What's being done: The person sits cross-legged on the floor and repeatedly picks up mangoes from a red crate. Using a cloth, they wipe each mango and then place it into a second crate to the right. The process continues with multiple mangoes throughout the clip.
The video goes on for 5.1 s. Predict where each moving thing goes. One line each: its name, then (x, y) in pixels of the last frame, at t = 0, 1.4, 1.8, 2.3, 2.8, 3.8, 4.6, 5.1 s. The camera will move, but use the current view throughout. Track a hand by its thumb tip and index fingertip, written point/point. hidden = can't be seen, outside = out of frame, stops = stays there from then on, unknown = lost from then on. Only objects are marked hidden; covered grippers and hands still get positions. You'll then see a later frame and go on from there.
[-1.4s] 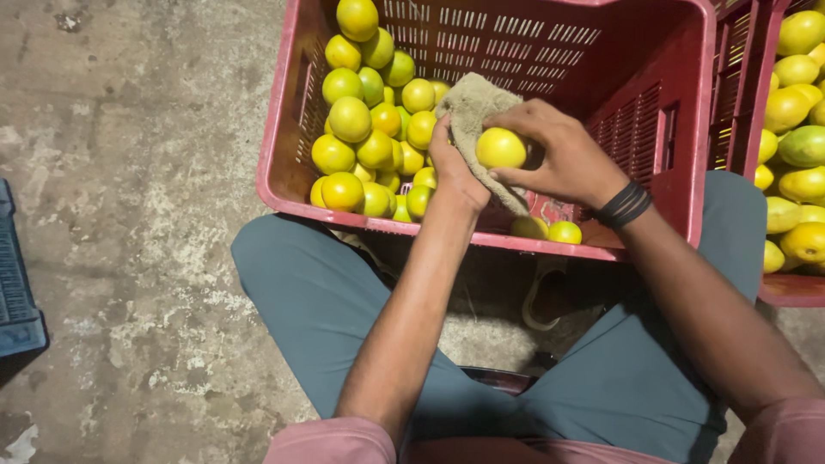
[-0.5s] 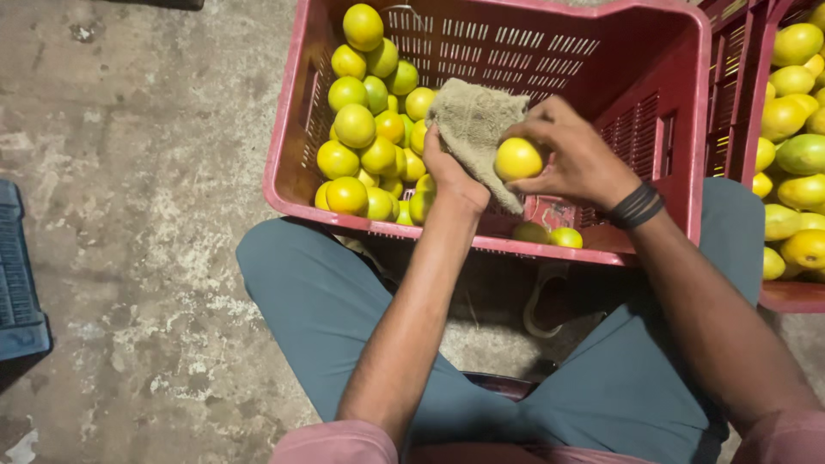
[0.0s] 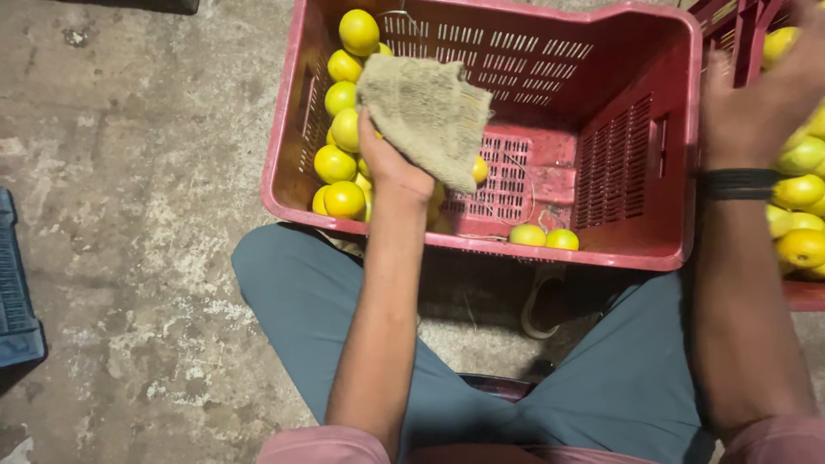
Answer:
beige cloth: (425, 116) (471, 122) (472, 123) (471, 134) (459, 135) (476, 144) (466, 147) (479, 146)
round golden-yellow mango: (477, 169) (503, 136) (508, 126) (506, 152) (489, 154) (519, 124) (505, 128) (515, 122)
left hand: (364, 107)/(396, 77) (443, 121)/(484, 107) (444, 124)/(492, 111) (441, 125)/(481, 105) (430, 126)/(468, 106) (439, 134)/(478, 110) (444, 132)/(477, 113) (451, 126)/(494, 107)
right hand: (723, 53)/(762, 19) (495, 167)/(497, 103) (496, 158)/(515, 97) (502, 177)/(500, 127) (498, 169)/(494, 129) (516, 150)/(518, 94) (491, 157)/(505, 103) (504, 152)/(506, 95)

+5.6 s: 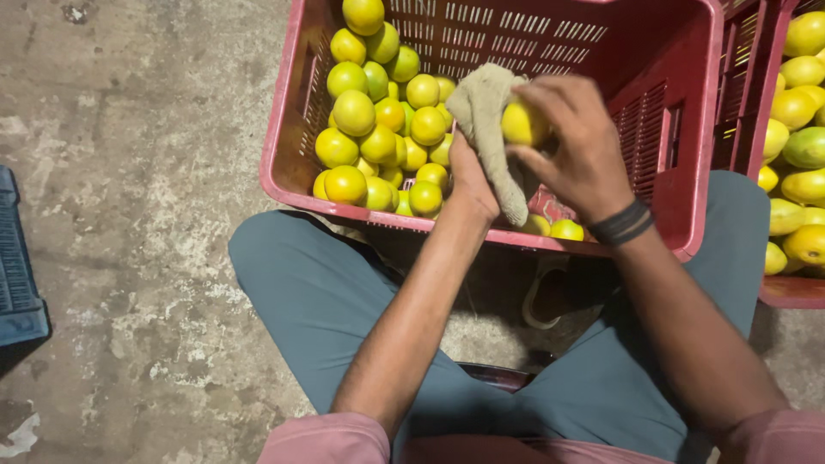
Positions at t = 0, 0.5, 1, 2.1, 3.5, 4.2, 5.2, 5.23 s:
round golden-yellow mango: (525, 124) (523, 134) (517, 149) (516, 150) (530, 124) (509, 153) (519, 166) (531, 163)
left hand: (463, 108)/(513, 93) (459, 102)/(510, 88) (464, 110)/(515, 103) (466, 120)/(512, 107) (466, 115)/(518, 97) (452, 119)/(501, 96) (447, 119)/(490, 97) (447, 118)/(487, 96)
right hand: (508, 154)/(518, 91) (523, 165)/(529, 105) (514, 174)/(511, 117) (512, 175)/(511, 121) (514, 142)/(523, 91) (508, 172)/(507, 119) (521, 183)/(525, 136) (542, 175)/(548, 128)

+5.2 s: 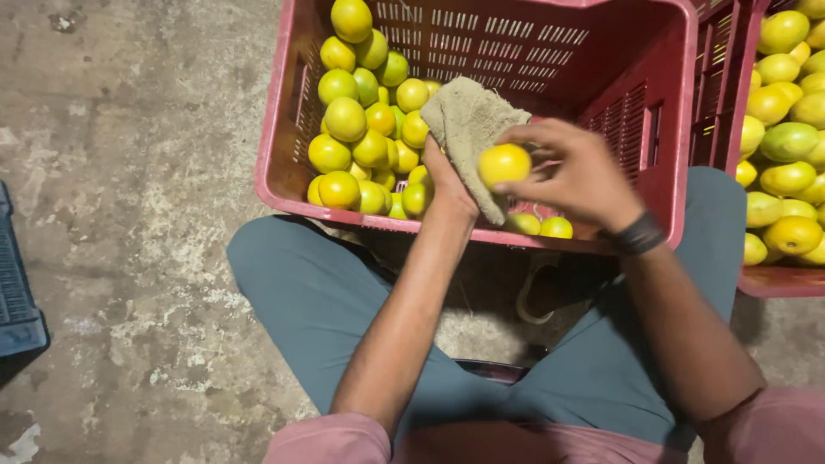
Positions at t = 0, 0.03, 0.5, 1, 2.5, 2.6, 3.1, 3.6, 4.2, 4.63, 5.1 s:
beige cloth: (469, 133) (472, 133) (475, 133) (428, 133) (468, 123) (465, 121) (472, 125) (488, 126) (468, 132) (454, 132) (453, 130)
round yellow-green mango: (416, 129) (416, 129) (416, 129) hidden (493, 139) (486, 145) (495, 133) (499, 164) (491, 169) (484, 141) (489, 124)
left hand: (433, 120)/(475, 98) (433, 119)/(472, 96) (430, 114)/(468, 94) (381, 134)/(406, 97) (432, 105)/(480, 82) (428, 112)/(471, 84) (437, 111)/(485, 89) (453, 105)/(508, 97) (442, 117)/(474, 100) (434, 131)/(463, 107) (422, 121)/(453, 94)
right hand: (506, 183)/(509, 137) (528, 175)/(531, 128) (812, 92)/(790, 83) (504, 130)/(488, 92) (518, 133)/(521, 95) (497, 161)/(498, 111) (516, 119)/(523, 92) (508, 150)/(501, 126) (491, 169)/(472, 141) (486, 164)/(481, 114) (494, 126)/(495, 92)

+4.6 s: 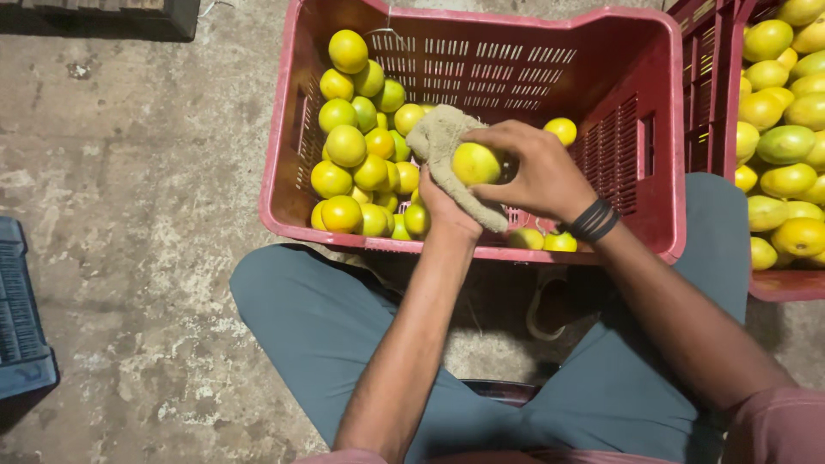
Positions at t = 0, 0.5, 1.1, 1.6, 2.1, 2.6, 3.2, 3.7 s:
round yellow-green mango: (477, 164) (481, 148) (474, 153) (469, 165) (467, 161) (473, 143) (484, 158) (464, 147)
left hand: (428, 155)/(455, 131) (416, 146)/(445, 119) (411, 149)/(443, 117) (412, 150)/(448, 121) (413, 141)/(458, 123) (417, 139)/(455, 116) (418, 148)/(454, 128) (403, 146)/(442, 116)
right hand: (476, 188)/(469, 140) (482, 151)/(481, 119) (480, 156)/(483, 122) (466, 170)/(472, 139) (474, 174)/(468, 140) (470, 174)/(475, 119) (482, 183)/(481, 134) (481, 161)/(489, 118)

